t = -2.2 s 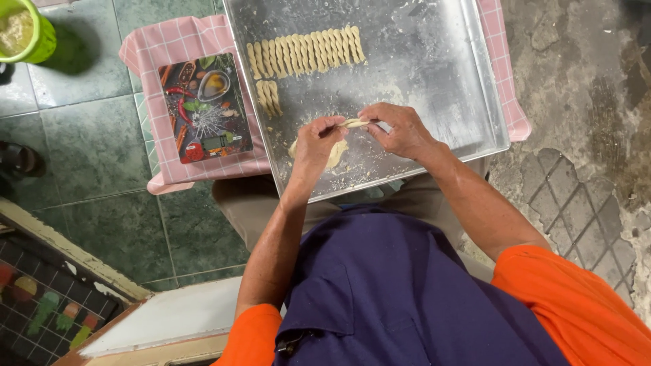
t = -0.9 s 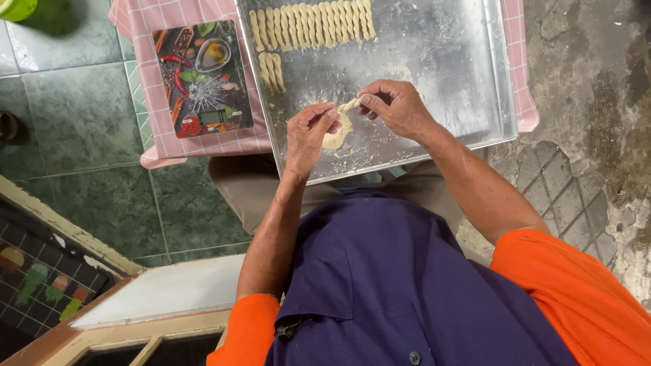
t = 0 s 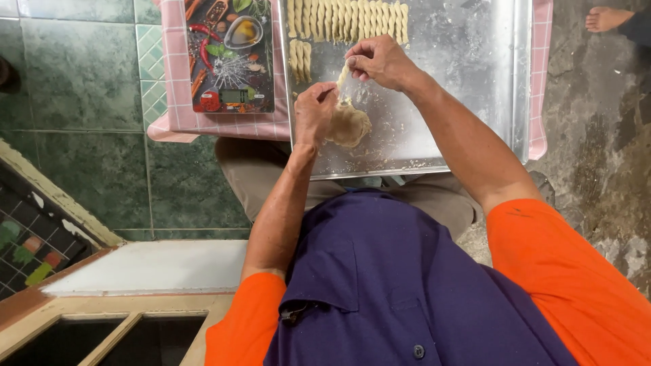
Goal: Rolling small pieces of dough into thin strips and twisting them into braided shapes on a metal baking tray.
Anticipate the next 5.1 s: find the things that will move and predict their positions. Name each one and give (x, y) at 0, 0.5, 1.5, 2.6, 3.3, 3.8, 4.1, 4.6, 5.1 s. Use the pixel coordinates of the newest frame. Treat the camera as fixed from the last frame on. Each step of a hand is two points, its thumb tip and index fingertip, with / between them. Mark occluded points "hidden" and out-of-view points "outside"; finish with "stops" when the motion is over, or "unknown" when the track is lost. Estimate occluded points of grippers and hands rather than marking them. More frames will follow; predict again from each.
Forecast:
twisted dough strip: (343, 76) (318, 60) (318, 60) (312, 61) stops
left hand: (337, 92)/(338, 85) (312, 84)/(321, 88) (310, 87)/(317, 88) (308, 95)/(317, 95) (309, 99)/(312, 92) (314, 104)/(314, 96) (316, 104)/(313, 96) (342, 127)/(330, 117) (351, 144)/(347, 111)
right hand: (348, 63)/(347, 64) (316, 44)/(316, 50) (322, 43)/(318, 47) (314, 39)/(314, 37) (336, 84)/(316, 84) (340, 89)/(316, 88) (344, 91)/(324, 94) (353, 117)/(350, 110) (356, 123)/(353, 118)

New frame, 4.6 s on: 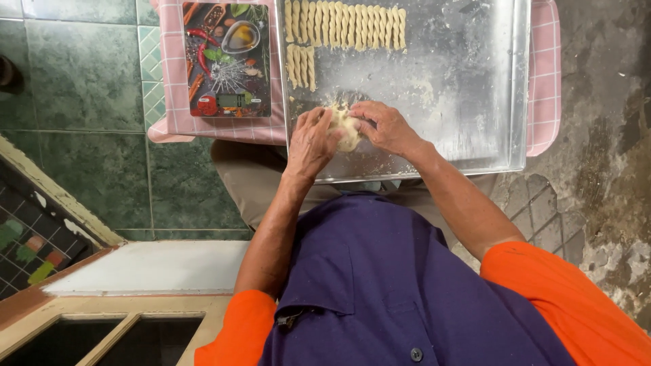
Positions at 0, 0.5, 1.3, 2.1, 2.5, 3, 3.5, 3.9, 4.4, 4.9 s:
small dough piece: hidden hidden (367, 135) (242, 67) (241, 69) (241, 69) (241, 69) (243, 68) (354, 139) (371, 133)
left hand: (342, 131)/(330, 121) (351, 148)/(346, 115) (373, 144)/(369, 121) (230, 72)/(232, 68) (190, 124)/(175, 111) (188, 122)/(174, 110) (200, 100)/(193, 88) (243, 73)/(239, 68) (356, 142)/(357, 133) (375, 138)/(373, 131)
right hand: (353, 121)/(349, 114) (355, 126)/(353, 122) (371, 134)/(373, 122) (380, 131)/(377, 127) (381, 132)/(383, 130) (380, 138)/(383, 132) (380, 137)/(382, 132) (379, 133)/(380, 130) (354, 149)/(355, 135) (376, 137)/(375, 133)

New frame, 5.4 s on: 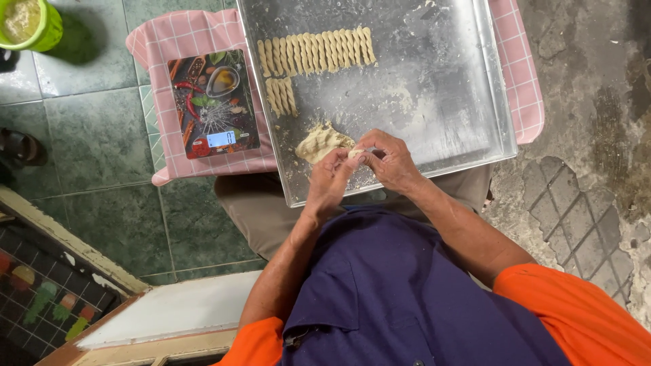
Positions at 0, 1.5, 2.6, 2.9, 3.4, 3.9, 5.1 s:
small dough piece: (355, 155) (353, 148) (360, 139) (358, 141) (364, 137) (364, 147) (364, 142)
left hand: (350, 155)/(356, 157) (349, 146)/(355, 152) (353, 136)/(357, 135) (356, 135)/(358, 138) (359, 141)/(359, 130) (367, 151)/(363, 138) (365, 145)/(364, 141)
right hand: (352, 154)/(354, 145) (357, 148)/(355, 139) (360, 140)/(361, 141) (357, 145)/(356, 143) (363, 138)/(368, 129) (363, 147)/(364, 153) (367, 129)/(361, 142)

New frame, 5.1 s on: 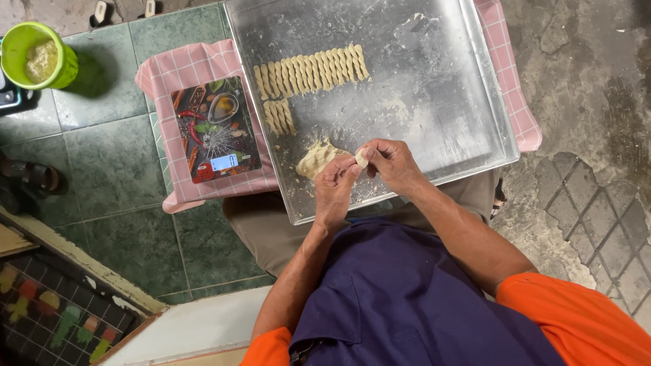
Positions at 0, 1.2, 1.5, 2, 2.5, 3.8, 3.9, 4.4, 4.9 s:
small dough piece: (361, 159) (356, 161) (356, 155) (359, 159) (360, 158) (357, 164) (360, 159) (379, 127) (395, 99)
left hand: (362, 163)/(361, 158) (348, 158)/(355, 154) (350, 158)/(357, 157) (353, 160)/(356, 154) (352, 159)/(358, 157) (351, 159)/(356, 168) (351, 159)/(359, 168) (356, 167)/(346, 146) (356, 164)/(341, 138)
right hand: (363, 146)/(358, 158) (356, 160)/(354, 154) (358, 154)/(359, 149) (360, 153)/(359, 156) (359, 159)/(362, 154) (350, 172)/(355, 162) (360, 162)/(364, 158) (380, 140)/(391, 119) (372, 59)/(388, 26)

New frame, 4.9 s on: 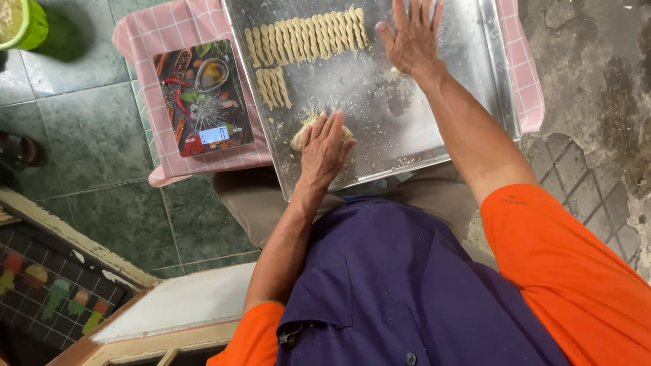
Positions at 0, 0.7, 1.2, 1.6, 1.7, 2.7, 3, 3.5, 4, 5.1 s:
left hand: (355, 141)/(339, 112) (353, 142)/(344, 119) (353, 141)/(345, 119) (353, 142)/(345, 119) (354, 142)/(346, 118) (359, 129)/(346, 125) (351, 114)/(338, 97) stops
right hand: (375, 25)/outside (371, 72)/(385, 36) (357, 83)/(370, 41) (366, 72)/(382, 36) (372, 44)/(388, 5) (382, 16)/outside (363, 61)/(373, 13) (370, 50)/(386, 6) (361, 112)/(368, 67) (490, 29)/(494, 21)

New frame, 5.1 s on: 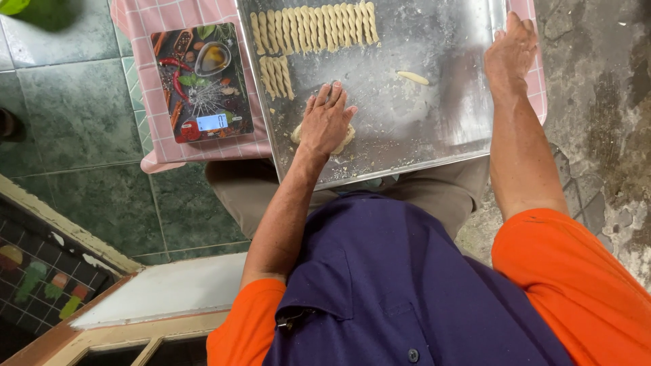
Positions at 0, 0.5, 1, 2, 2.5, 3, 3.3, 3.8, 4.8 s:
small dough piece: (412, 77) (412, 77) hidden hidden (403, 65) (410, 67) (414, 68) hidden hidden
right hand: (500, 34)/(504, 26) (410, 50)/(430, 14) (373, 62)/(385, 13) (364, 107)/(378, 63) (388, 21)/outside (372, 88)/(391, 52) (394, 16)/outside (366, 115)/(384, 78) (373, 68)/(386, 31)

